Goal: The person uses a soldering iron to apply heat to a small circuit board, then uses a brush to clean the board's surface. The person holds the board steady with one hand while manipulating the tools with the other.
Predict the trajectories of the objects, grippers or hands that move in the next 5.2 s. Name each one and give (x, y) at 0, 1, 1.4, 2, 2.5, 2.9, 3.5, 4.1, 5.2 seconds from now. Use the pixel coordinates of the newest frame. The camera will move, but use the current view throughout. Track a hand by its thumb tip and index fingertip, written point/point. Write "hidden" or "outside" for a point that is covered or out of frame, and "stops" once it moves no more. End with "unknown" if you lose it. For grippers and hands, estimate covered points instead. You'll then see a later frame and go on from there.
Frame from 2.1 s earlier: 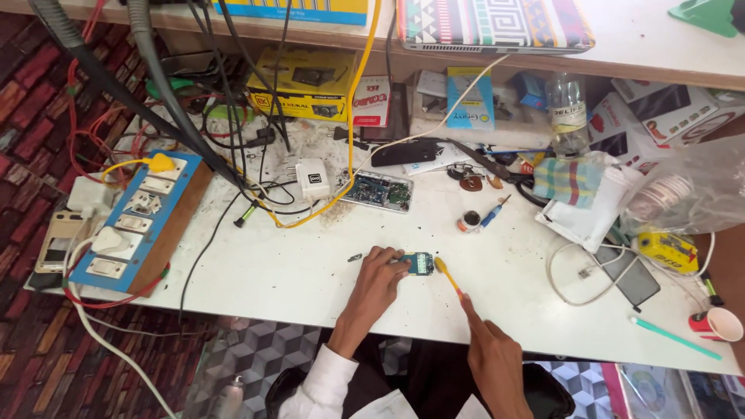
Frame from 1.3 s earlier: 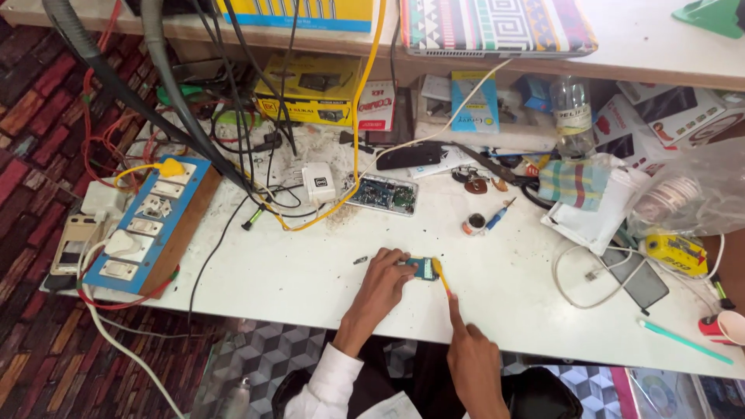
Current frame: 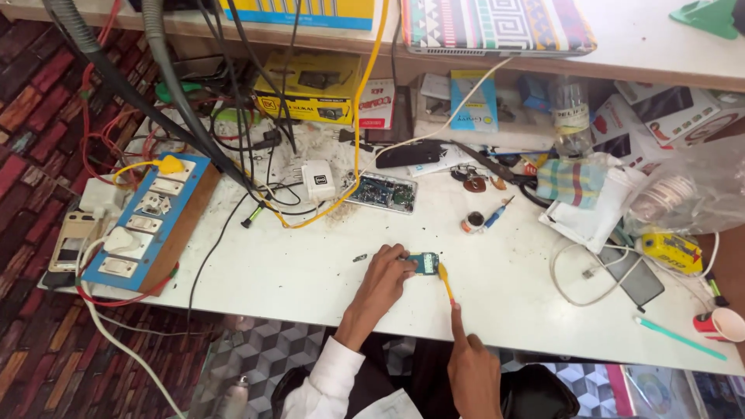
small blue circuit board: (423, 264) (421, 265) (426, 262) (433, 283) (415, 274) (438, 289) (428, 295) (406, 282) (422, 289)
yellow and pink toothbrush: (452, 298) (470, 292) (467, 289) (461, 292) (465, 309) (452, 304) (462, 308) (462, 317) (481, 297)
left hand: (409, 273)/(415, 266) (411, 278)/(415, 255) (422, 264)/(421, 255) (431, 284)/(435, 280) (410, 275)/(418, 270) (435, 291)/(439, 288) (429, 292)/(432, 288) (404, 281)/(408, 279) (416, 290)/(428, 295)
right hand: (461, 350)/(459, 301) (480, 326)/(487, 302) (477, 319)/(478, 297) (484, 326)/(474, 293) (484, 342)/(480, 314) (474, 335)/(468, 308) (480, 342)/(474, 314) (478, 345)/(477, 321) (475, 322)/(471, 314)

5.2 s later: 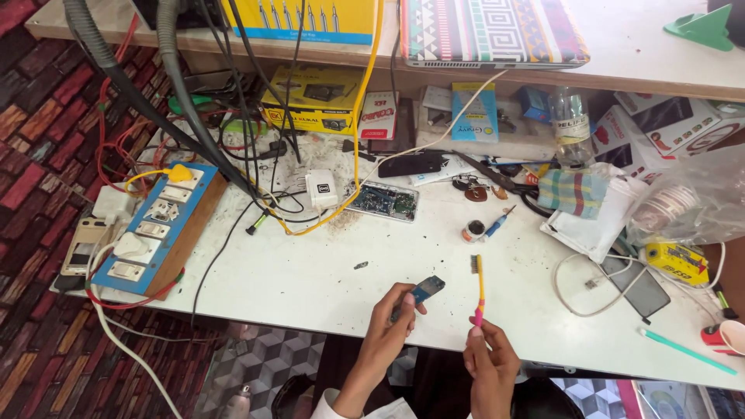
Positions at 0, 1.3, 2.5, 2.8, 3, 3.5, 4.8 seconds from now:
small blue circuit board: (421, 293) (409, 282) (413, 285) (409, 286) (417, 284) stops
yellow and pink toothbrush: (481, 303) (447, 312) (412, 312) (425, 316) (436, 317) (420, 306) (421, 327)
left hand: (414, 294)/(427, 300) (405, 302)/(403, 274) (405, 304)/(388, 249) (403, 305)/(397, 260) (385, 294)/(383, 271) (382, 294)/(387, 279) (385, 292)/(388, 281)
right hand: (474, 328)/(471, 320) (466, 356)/(456, 316) (433, 353)/(419, 317) (449, 359)/(438, 322) (458, 361)/(445, 321) (439, 352)/(429, 313) (441, 372)/(429, 330)

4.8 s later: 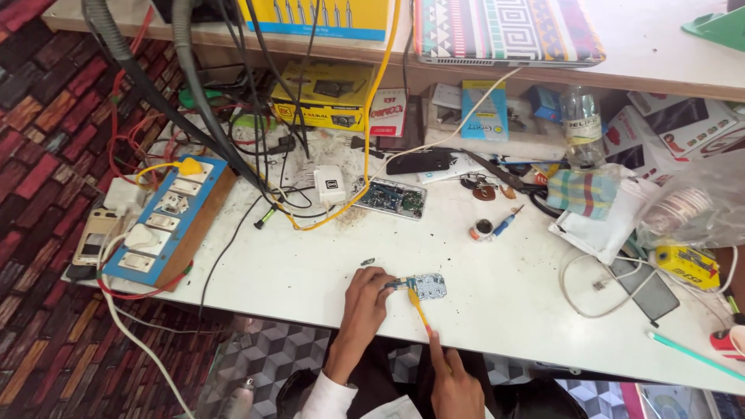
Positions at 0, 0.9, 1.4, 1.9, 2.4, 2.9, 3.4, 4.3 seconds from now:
small blue circuit board: (423, 286) (421, 279) (417, 279) (418, 277) (434, 274) (438, 281) (430, 282) (425, 282)
yellow and pink toothbrush: (426, 325) (422, 300) (437, 300) (443, 303) (467, 288) (483, 299) (451, 316) (528, 278)
left hand: (390, 290)/(392, 279) (389, 291)/(391, 280) (389, 292)/(385, 268) (390, 293)/(387, 269) (428, 322)/(430, 310) (422, 283)/(446, 260) (422, 293)/(417, 269) (422, 296)/(417, 273)
right hand: (445, 370)/(434, 328) (440, 347)/(432, 303) (449, 343)/(443, 305) (457, 333)/(453, 307) (472, 317)/(472, 293) (488, 325)/(486, 309) (465, 356)/(461, 326) (532, 307)/(530, 287)

